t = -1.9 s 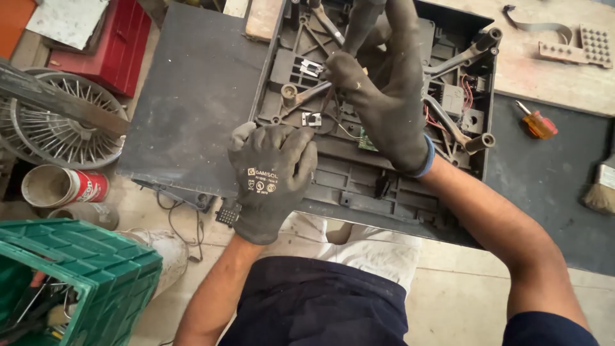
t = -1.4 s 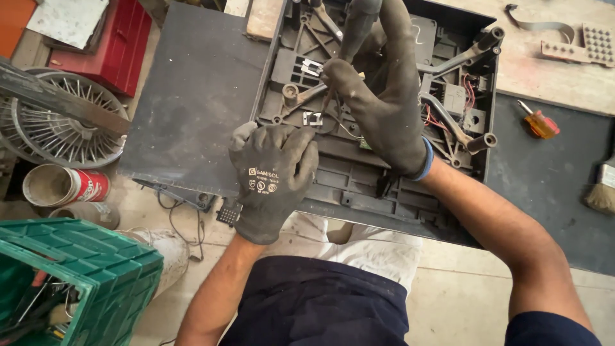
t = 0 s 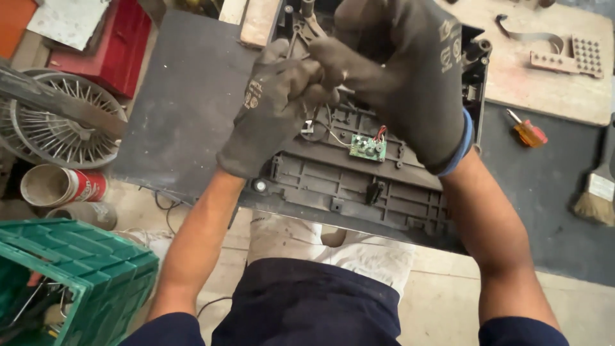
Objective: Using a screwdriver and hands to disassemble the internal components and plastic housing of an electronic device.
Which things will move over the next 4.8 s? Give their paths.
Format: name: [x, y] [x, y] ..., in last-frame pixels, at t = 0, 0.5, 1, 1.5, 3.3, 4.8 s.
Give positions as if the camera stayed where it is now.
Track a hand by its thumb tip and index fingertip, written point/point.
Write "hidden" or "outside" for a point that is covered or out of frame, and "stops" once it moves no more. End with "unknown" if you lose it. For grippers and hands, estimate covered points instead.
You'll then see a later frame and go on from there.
long screwdriver with dark grey handle: [338, 58] [333, 57] [326, 59] [334, 41] [376, 26] outside
left hand: [335, 89]/[319, 102] [336, 92]/[333, 101] [343, 84]/[316, 82] [367, 80]/[318, 59] [283, 115]/[268, 100] [307, 83]/[296, 53]
right hand: [311, 38]/[347, 40] [322, 55]/[329, 39] [308, 45]/[318, 35] [314, 49]/[314, 19] outside/[392, 18] outside

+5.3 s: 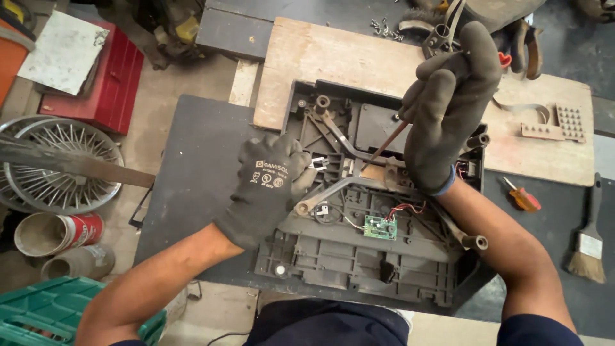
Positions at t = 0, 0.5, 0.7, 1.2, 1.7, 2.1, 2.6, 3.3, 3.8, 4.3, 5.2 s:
long screwdriver with dark grey handle: [411, 117] [408, 121] [407, 121] [412, 126] [371, 130] [353, 131] [349, 131] [335, 127] [343, 128] [335, 129] [349, 124]
left hand: [285, 157]/[283, 160] [324, 170]/[323, 158] [326, 163]/[321, 159] [322, 161]/[319, 155] [313, 166]/[317, 156] [312, 167]/[321, 157] [312, 163]/[319, 158] [332, 148]/[350, 138] [330, 153]/[336, 145] [343, 153]/[319, 159] [336, 149]/[347, 147]
right hand: [450, 73]/[471, 30] [448, 78]/[468, 33] [447, 79]/[467, 33] [444, 104]/[482, 55] [388, 119]/[410, 75] [367, 127]/[385, 86] [364, 125]/[381, 85] [351, 113]/[337, 84] [360, 120]/[342, 111] [357, 117]/[341, 89] [363, 97]/[364, 97]

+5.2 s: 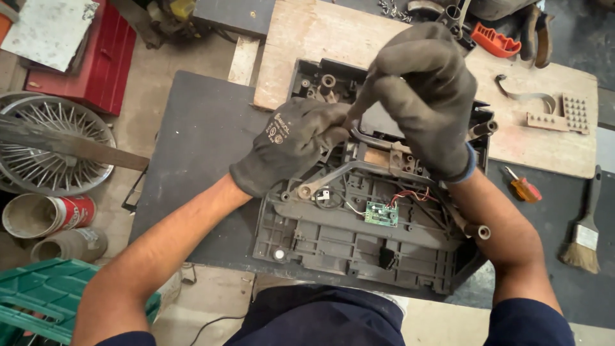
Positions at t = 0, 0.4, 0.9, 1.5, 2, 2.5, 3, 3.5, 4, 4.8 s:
long screwdriver with dark grey handle: [360, 104] [350, 103] [330, 99] [317, 105] [447, 61] [422, 67] [362, 97] [367, 97] [364, 97] [360, 98]
left hand: [344, 131]/[355, 130] [352, 132]/[341, 126] [357, 141]/[358, 97] [343, 122]/[327, 112] [320, 131]/[321, 115] [327, 121]/[316, 130] [325, 108]/[334, 97] [315, 109]/[324, 93] [327, 106]/[327, 94] [328, 113]/[324, 106]
right hand: [381, 73]/[383, 72] [368, 91]/[368, 68] [330, 112]/[330, 63] [325, 131]/[322, 109] [453, 50]/[426, 39] [410, 63]/[394, 53] [332, 114]/[334, 108] [330, 105]/[340, 100] [331, 109]/[339, 110] [334, 111]/[341, 106]

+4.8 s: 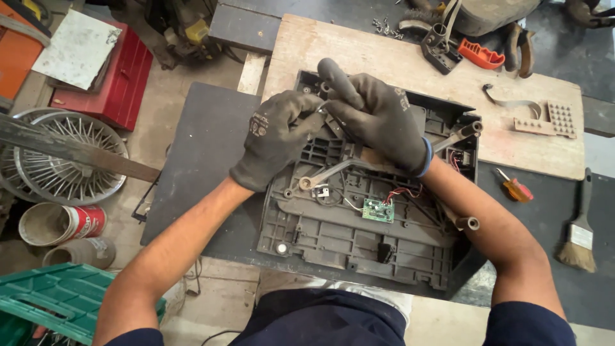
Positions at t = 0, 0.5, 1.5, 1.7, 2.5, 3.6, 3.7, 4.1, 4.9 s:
long screwdriver with dark grey handle: [354, 99] [351, 100] [351, 99] [346, 102] [349, 102] [413, 72] [440, 93] [351, 224] [364, 198]
small white plate with black center: [323, 107] [321, 99] [322, 100] [319, 100] [320, 127] [261, 125] [251, 167] [251, 185] [251, 185]
left hand: [326, 114]/[323, 108] [323, 112]/[320, 113] [315, 109]/[320, 106] [308, 105]/[316, 115] [317, 112]/[321, 109] [272, 123]/[272, 117] [249, 157]/[251, 161] [270, 193]/[258, 188] [307, 205]/[295, 202]
right hand: [330, 110]/[336, 107] [327, 112]/[328, 99] [335, 108]/[341, 110] [331, 111]/[340, 108] [330, 114]/[333, 110] [389, 75]/[402, 96] [409, 96]/[434, 128] [342, 242]/[340, 220] [349, 213]/[356, 213]

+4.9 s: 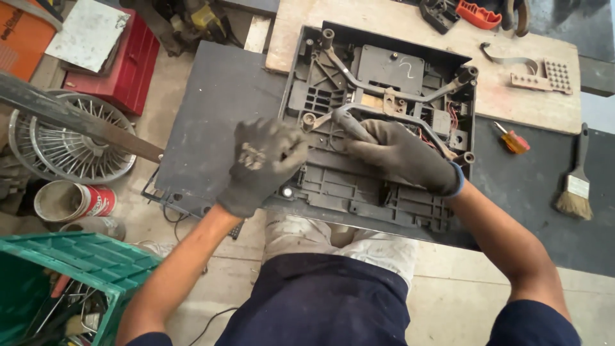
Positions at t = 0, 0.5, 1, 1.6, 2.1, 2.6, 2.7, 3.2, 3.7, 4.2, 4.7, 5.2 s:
long screwdriver with dark grey handle: [363, 136] [375, 135] [387, 137] [400, 138] [400, 140] [400, 136] [399, 136] [429, 118] [466, 98] [454, 117] [452, 126] [449, 122]
left hand: [309, 141]/[298, 140] [248, 133]/[247, 120] [300, 134]/[303, 126] [298, 145]/[301, 142] [304, 152]/[298, 148] [251, 131]/[248, 126] [252, 130]/[251, 126] [229, 115]/[238, 107] [391, 153]/[396, 128] [447, 149]/[438, 152] [441, 156]/[424, 150] [439, 154]/[421, 155]
right hand: [349, 150]/[356, 153] [362, 147]/[366, 150] [371, 141]/[368, 143] [382, 147]/[376, 138] [384, 147]/[374, 146] [379, 137]/[369, 133] [377, 134]/[368, 127] [422, 120]/[413, 114] [428, 113]/[486, 43] [451, 127]/[464, 102] [456, 128]/[470, 102] [452, 125]/[466, 103]

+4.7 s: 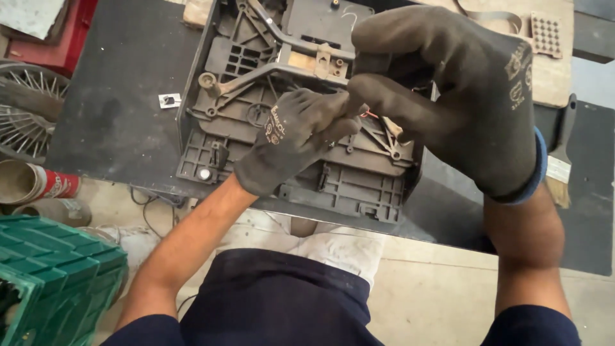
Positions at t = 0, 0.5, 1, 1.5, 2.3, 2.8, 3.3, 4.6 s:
long screwdriver with dark grey handle: [363, 85] [358, 78] [358, 79] [365, 85] [345, 100] [354, 103] [341, 96] [350, 100]
left hand: [358, 128]/[346, 121] [353, 125]/[341, 127] [355, 122]/[344, 124] [355, 125]/[353, 127] [355, 128]/[347, 133] [350, 129]/[339, 136] [351, 127]/[352, 129] [348, 127]/[332, 136]
right hand: [356, 84]/[368, 42] [352, 80]/[362, 43] [353, 81]/[364, 43] [356, 95]/[380, 59] [386, 85]/[357, 71] [382, 87]/[356, 48] [370, 85]/[346, 45] [375, 80]/[350, 44]

